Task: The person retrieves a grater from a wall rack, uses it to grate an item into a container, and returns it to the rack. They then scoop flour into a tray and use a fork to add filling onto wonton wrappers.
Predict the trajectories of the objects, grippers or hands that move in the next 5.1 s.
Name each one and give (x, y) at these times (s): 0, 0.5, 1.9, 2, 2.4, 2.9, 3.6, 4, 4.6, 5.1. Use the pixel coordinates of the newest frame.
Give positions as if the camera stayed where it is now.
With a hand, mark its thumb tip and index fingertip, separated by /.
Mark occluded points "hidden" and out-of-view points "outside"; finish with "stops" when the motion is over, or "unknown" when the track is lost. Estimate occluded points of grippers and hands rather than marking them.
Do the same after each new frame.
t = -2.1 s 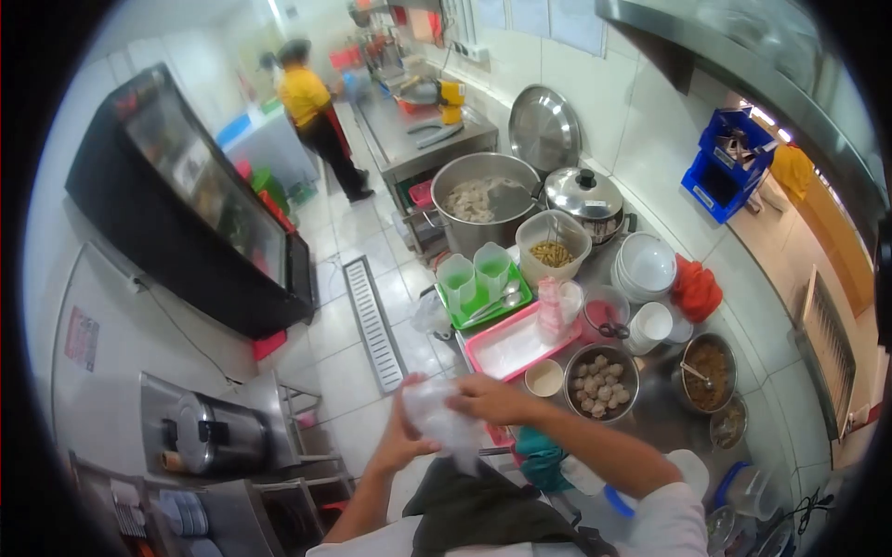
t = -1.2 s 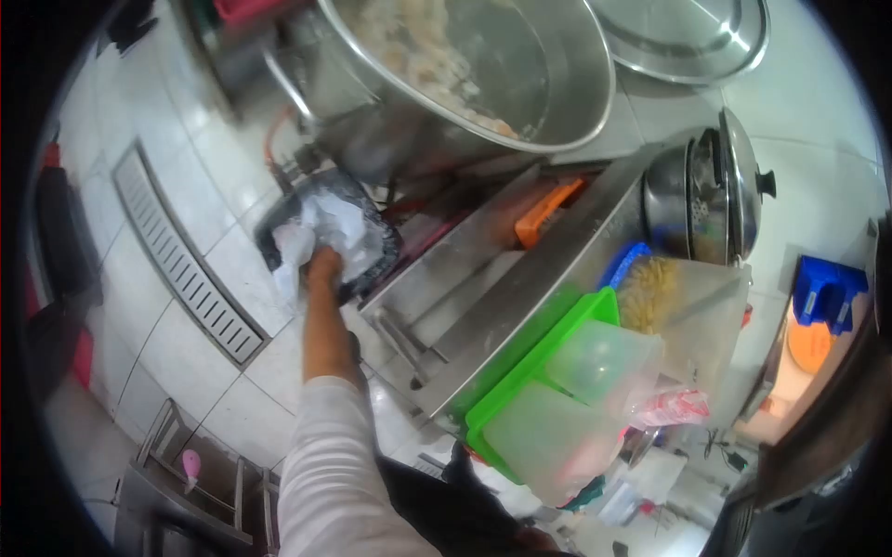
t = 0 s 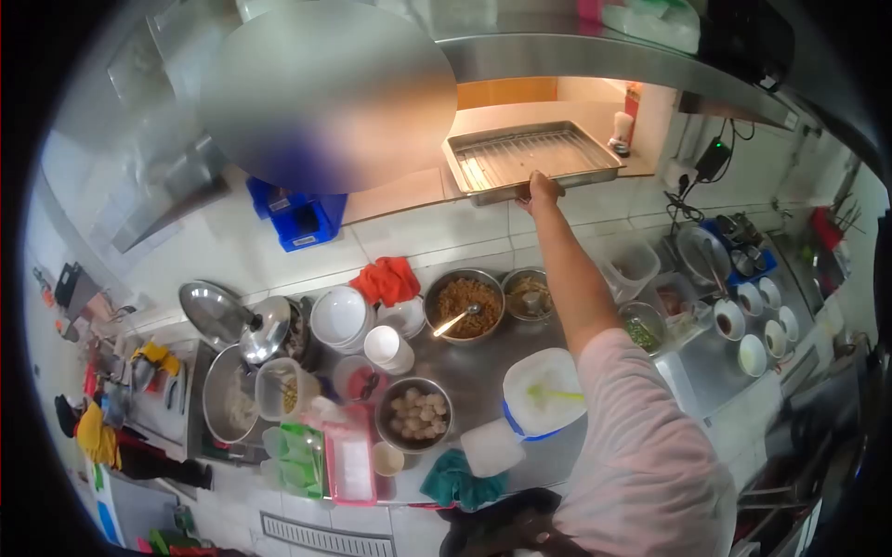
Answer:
ribbed steel tray: (530, 157) (561, 248) (769, 497) (768, 493) (773, 500) (771, 523) hidden hidden hidden hidden
small clear container with yellow scraps: hidden hidden outside (769, 553) (742, 556) stops
left hand: (437, 543)/(435, 534) (459, 549)/(455, 542) (755, 494)/(755, 493) (757, 485)/(758, 483) (768, 484)/(767, 480) (768, 514)/(769, 511) (744, 529)/(741, 529) (732, 504)/(727, 502) (699, 539)/(687, 535) (656, 542)/(648, 543)
right hand: (531, 169)/(543, 184) (628, 274)/(628, 281) (771, 546)/(770, 545) (779, 552)/(781, 552) unknown

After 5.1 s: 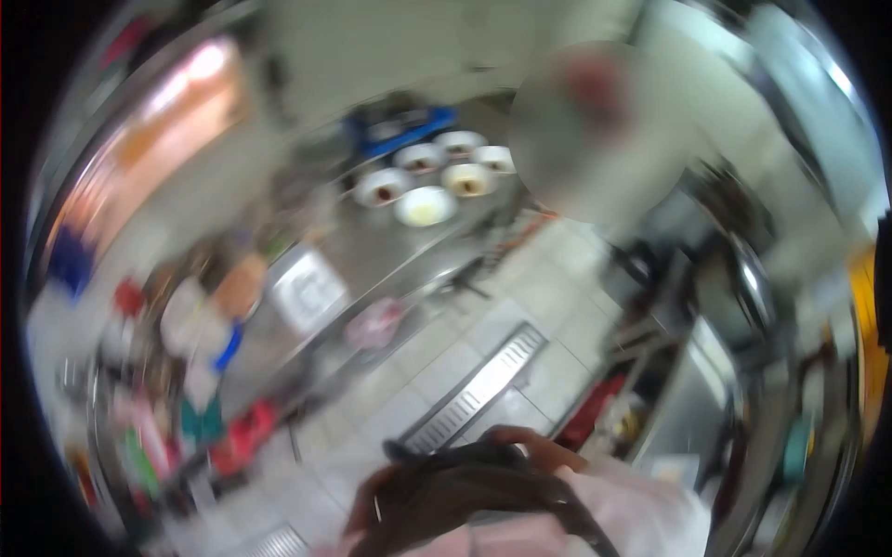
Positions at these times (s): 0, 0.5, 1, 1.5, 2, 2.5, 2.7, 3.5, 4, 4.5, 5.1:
clear rectangular plastic tray: (308, 290) (308, 290) (308, 290) (304, 286) (324, 265) stops
left hand: (422, 439)/(423, 443) (447, 376)/(446, 381) (405, 394)/(405, 395) (289, 334)/(286, 330) (274, 351)/(275, 348) (218, 381)/(207, 380) (210, 376)/(182, 361) (153, 382)/(159, 379) (191, 399)/(179, 383) (196, 386)/(191, 371) (197, 375)/(199, 376)
right hand: (490, 444)/(483, 440) (485, 392)/(489, 387) (516, 410)/(517, 410) (333, 278)/(334, 270) (342, 238)/(337, 226) (259, 322)/(254, 322) (233, 331)/(231, 329) (185, 382)/(188, 368) (200, 382)/(188, 368) (204, 379)/(193, 367) (203, 376)/(197, 371)

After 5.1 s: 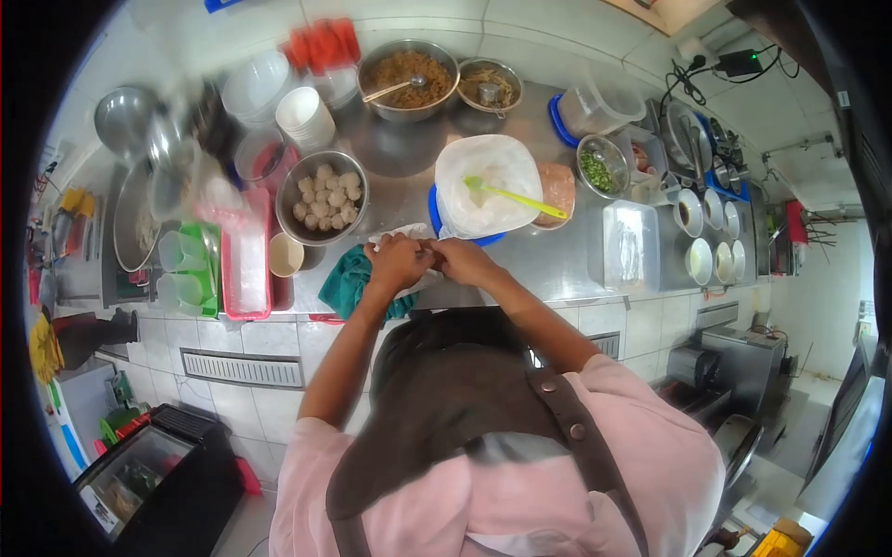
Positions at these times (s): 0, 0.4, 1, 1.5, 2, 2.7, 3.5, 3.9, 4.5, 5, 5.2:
paper package of wonton wrappers: (414, 253) (408, 243) (400, 260) (396, 262) (401, 264) (397, 263) (404, 260) stops
metal fork: hidden hidden hidden hidden (707, 175) (701, 182) (347, 160) (322, 76) (311, 29) (311, 14) outside
orange cloth: (322, 45) (322, 45) (322, 45) (322, 45) (322, 45) (322, 45) (322, 45) (322, 45) (317, 53) (316, 44) (302, 44)
left hand: (429, 257)/(423, 255) (430, 257)/(429, 254) (312, 283)/(311, 278) (400, 296)/(383, 289) (442, 286)/(438, 277) (417, 292)/(412, 284) (315, 298)/(315, 296) (317, 290)/(314, 289) (321, 291)/(318, 290) (321, 292)/(319, 292) (310, 294)/(307, 294)
right hand: (434, 262)/(424, 246) (430, 262)/(425, 246) (550, 247)/(545, 242) (680, 179)/(677, 180) (704, 190)/(709, 185) (701, 198)/(701, 184) (384, 151)/(373, 143) (301, 68)/(294, 69) (308, 36)/(312, 32) (309, 26)/(310, 26) (290, 13)/(289, 12)

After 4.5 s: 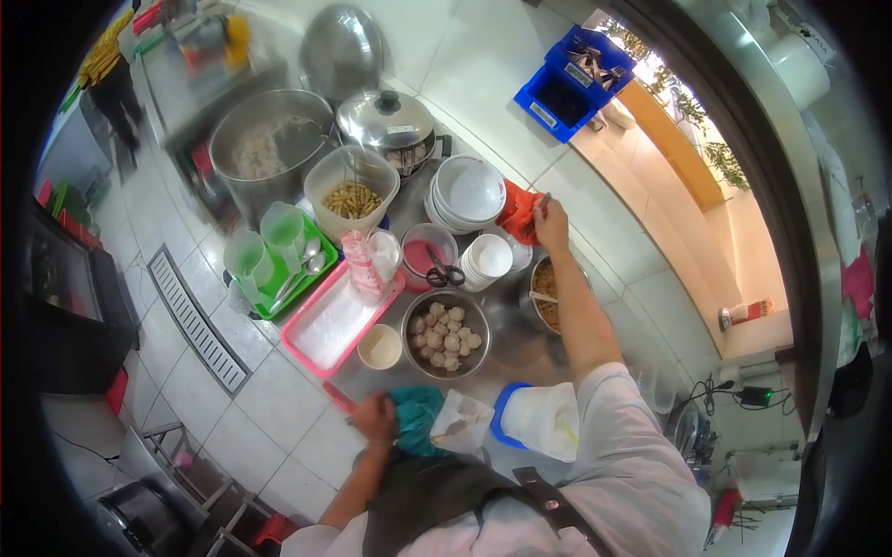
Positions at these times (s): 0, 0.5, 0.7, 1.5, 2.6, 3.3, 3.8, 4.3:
paper package of wonton wrappers: (461, 422) (461, 422) (461, 422) (461, 422) (461, 422) (461, 422) (460, 428) (443, 411)
metal fork: (545, 201) (570, 205) (645, 233) (464, 443) (598, 44) hidden hidden hidden
orange cloth: (520, 212) (535, 214) (565, 243) (386, 414) (257, 456) (521, 256) (524, 248) (524, 248)
left hand: (385, 397)/(384, 395) (384, 398)/(383, 397) (377, 394)/(373, 390) (394, 425)/(397, 405) (214, 480)/(213, 463) (385, 489)/(390, 420) (438, 439)/(429, 415) (434, 425)/(428, 411)
right hand: (539, 204)/(542, 202) (561, 213)/(560, 212) (613, 252)/(611, 248) (483, 463)/(470, 439) (622, 34)/(612, 28) (555, 272)/(555, 252) (486, 438)/(477, 435) (474, 436)/(477, 428)

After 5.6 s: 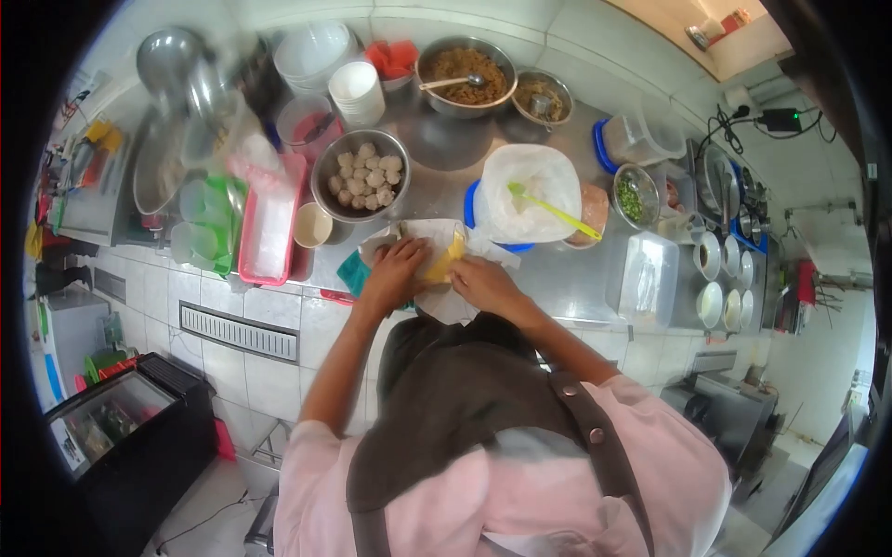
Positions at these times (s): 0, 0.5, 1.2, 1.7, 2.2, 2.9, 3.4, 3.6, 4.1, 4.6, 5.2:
stack of yellow wonton wrappers: (446, 259) (431, 249) (427, 241) (423, 248) (421, 249) (428, 253) (357, 384) (235, 411) (198, 435) (203, 396) (349, 318)
left hand: (423, 279)/(427, 253) (435, 219)/(432, 214) (403, 252)/(402, 242) (423, 288)/(412, 261) (427, 303)/(420, 268) (434, 275)/(427, 254) (283, 383)/(293, 344) (231, 439)/(218, 410) (192, 458)/(177, 431) (191, 424)/(189, 398) (327, 329)/(342, 305)
right hand: (457, 280)/(456, 273) (434, 282)/(435, 275) (430, 278)/(419, 266) (426, 240)/(425, 217) (427, 236)/(429, 228) (444, 259)/(433, 241) (299, 362)/(283, 412) (218, 377)/(219, 381) (179, 405)/(173, 399) (214, 413)/(199, 396) (402, 306)/(367, 311)

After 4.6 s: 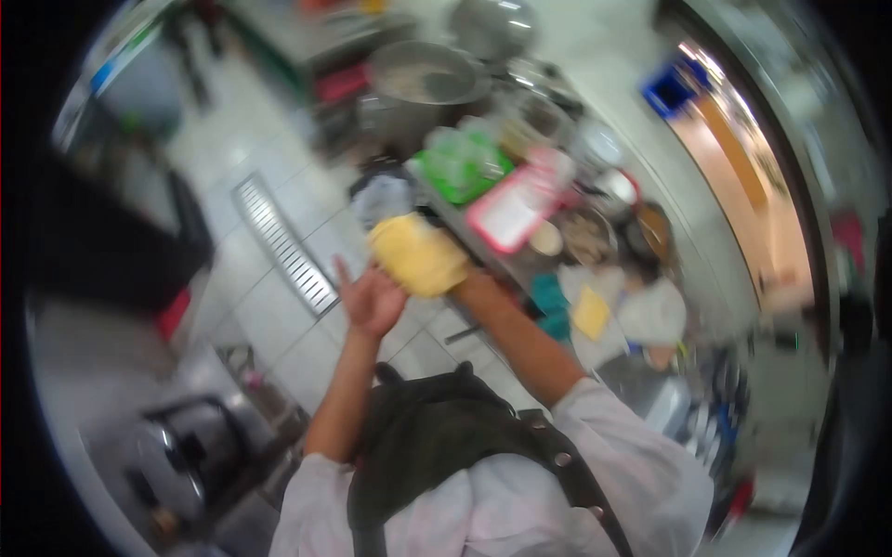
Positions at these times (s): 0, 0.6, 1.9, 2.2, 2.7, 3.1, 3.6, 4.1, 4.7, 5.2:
stack of yellow wonton wrappers: (415, 255) (578, 307) (315, 196) (378, 105) (362, 103) (363, 85) (344, 64) (355, 70) (461, 76) (489, 114)
left hand: (337, 261)/(391, 241) (583, 301)/(583, 296) (272, 193)/(312, 166) (273, 159)/(312, 136) (354, 103)/(359, 101) (356, 82)/(361, 84) (327, 49)/(364, 40) (346, 52)/(378, 54) (448, 54)/(466, 70) (446, 86)/(478, 102)
right hand: (406, 278)/(401, 251) (599, 324)/(573, 314) (322, 179)/(326, 165) (329, 118)/(324, 119) (363, 72)/(362, 73) (373, 73)/(383, 73) (363, 54)/(364, 48) (371, 58)/(377, 57) (470, 72)/(478, 72) (503, 120)/(528, 96)

